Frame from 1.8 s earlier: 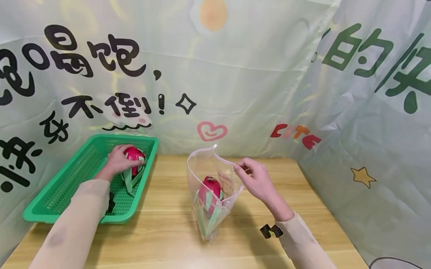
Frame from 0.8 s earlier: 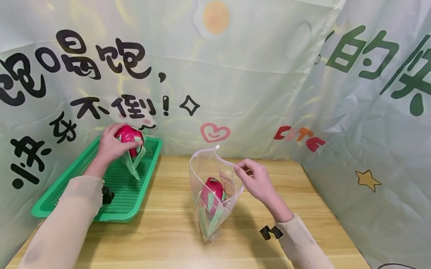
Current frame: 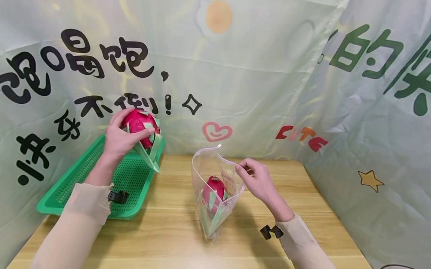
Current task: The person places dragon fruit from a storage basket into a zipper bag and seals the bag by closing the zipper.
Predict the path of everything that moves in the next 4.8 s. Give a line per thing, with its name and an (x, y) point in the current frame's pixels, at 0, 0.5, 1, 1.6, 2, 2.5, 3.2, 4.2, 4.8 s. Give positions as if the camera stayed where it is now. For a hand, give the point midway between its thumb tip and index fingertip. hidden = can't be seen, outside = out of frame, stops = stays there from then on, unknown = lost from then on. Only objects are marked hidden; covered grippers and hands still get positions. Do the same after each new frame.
pink dragon fruit with green leaves: (142, 130) (152, 132) (167, 131) (192, 135) (206, 143) (217, 153) (209, 145) (220, 165) (218, 171)
left hand: (145, 117) (157, 117) (167, 116) (192, 120) (209, 129) (222, 139) (214, 135) (232, 161) (230, 172)

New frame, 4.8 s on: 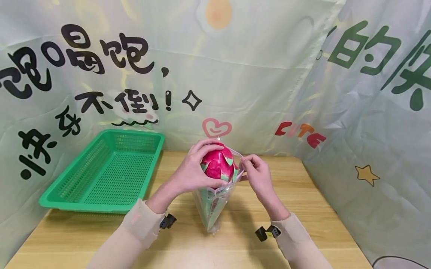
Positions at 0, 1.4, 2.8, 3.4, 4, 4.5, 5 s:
pink dragon fruit with green leaves: (218, 166) (213, 173) (211, 176) (211, 176) (209, 177) (216, 184) (217, 187)
pink dragon fruit with green leaves: (213, 195) (213, 195) (207, 203) (207, 203) hidden hidden hidden
left hand: (229, 167) (223, 175) (200, 161) (189, 172) (194, 166) (212, 175) (225, 175)
right hand: (245, 162) (241, 165) (244, 166) (245, 167) (246, 164) (241, 160) (237, 158)

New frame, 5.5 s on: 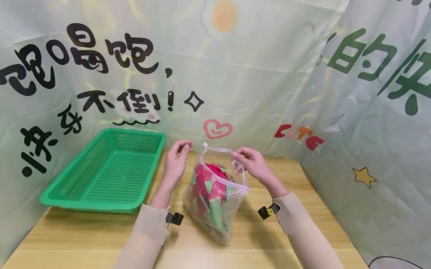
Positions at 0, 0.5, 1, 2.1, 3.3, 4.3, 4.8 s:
left hand: (192, 144) (202, 149) stops
right hand: (235, 158) (234, 157) (231, 149) (205, 150) (205, 154) (209, 153) (210, 154)

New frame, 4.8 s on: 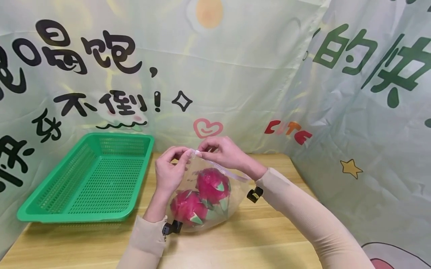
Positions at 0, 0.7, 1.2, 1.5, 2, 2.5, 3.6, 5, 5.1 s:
pink dragon fruit with green leaves: (213, 186) (210, 184) (205, 182) (202, 182) (203, 184) (203, 184) (201, 183) stops
pink dragon fruit with green leaves: (189, 207) (187, 208) (182, 205) (181, 205) (182, 204) (184, 202) (181, 201) (178, 199) (178, 199)
clear plastic zipper bag: (205, 193) (204, 192) (198, 190) (196, 190) (197, 190) (197, 191) (196, 190) stops
left hand: (194, 152) (185, 150) (175, 149) (171, 147) (190, 152) (197, 163) (192, 163) (189, 160) (189, 160)
right hand: (201, 155) (210, 161) (211, 166) (208, 165) (209, 167) (207, 168) (206, 170) (201, 169) (202, 169)

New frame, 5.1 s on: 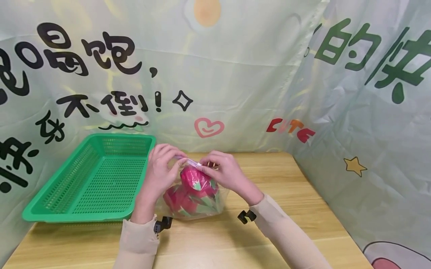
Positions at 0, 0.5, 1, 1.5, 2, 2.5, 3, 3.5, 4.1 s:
pink dragon fruit with green leaves: (199, 182) (199, 182) (199, 182) (200, 182) (198, 181) (199, 179) (194, 178) (199, 176) (207, 168)
pink dragon fruit with green leaves: (179, 199) (181, 200) (181, 200) (182, 201) (179, 201) (180, 200) (177, 198) (180, 197) (188, 192)
clear plastic zipper bag: (193, 188) (193, 189) (194, 189) (194, 190) (192, 189) (193, 188) (192, 187) (196, 187) (202, 180)
left hand: (190, 159) (199, 164) (199, 164) (199, 163) (194, 163) (193, 161) (188, 160) (188, 155) (182, 169)
right hand: (202, 168) (203, 167) (205, 168) (202, 167) (206, 170) (218, 173) (232, 175) (237, 168) (239, 153)

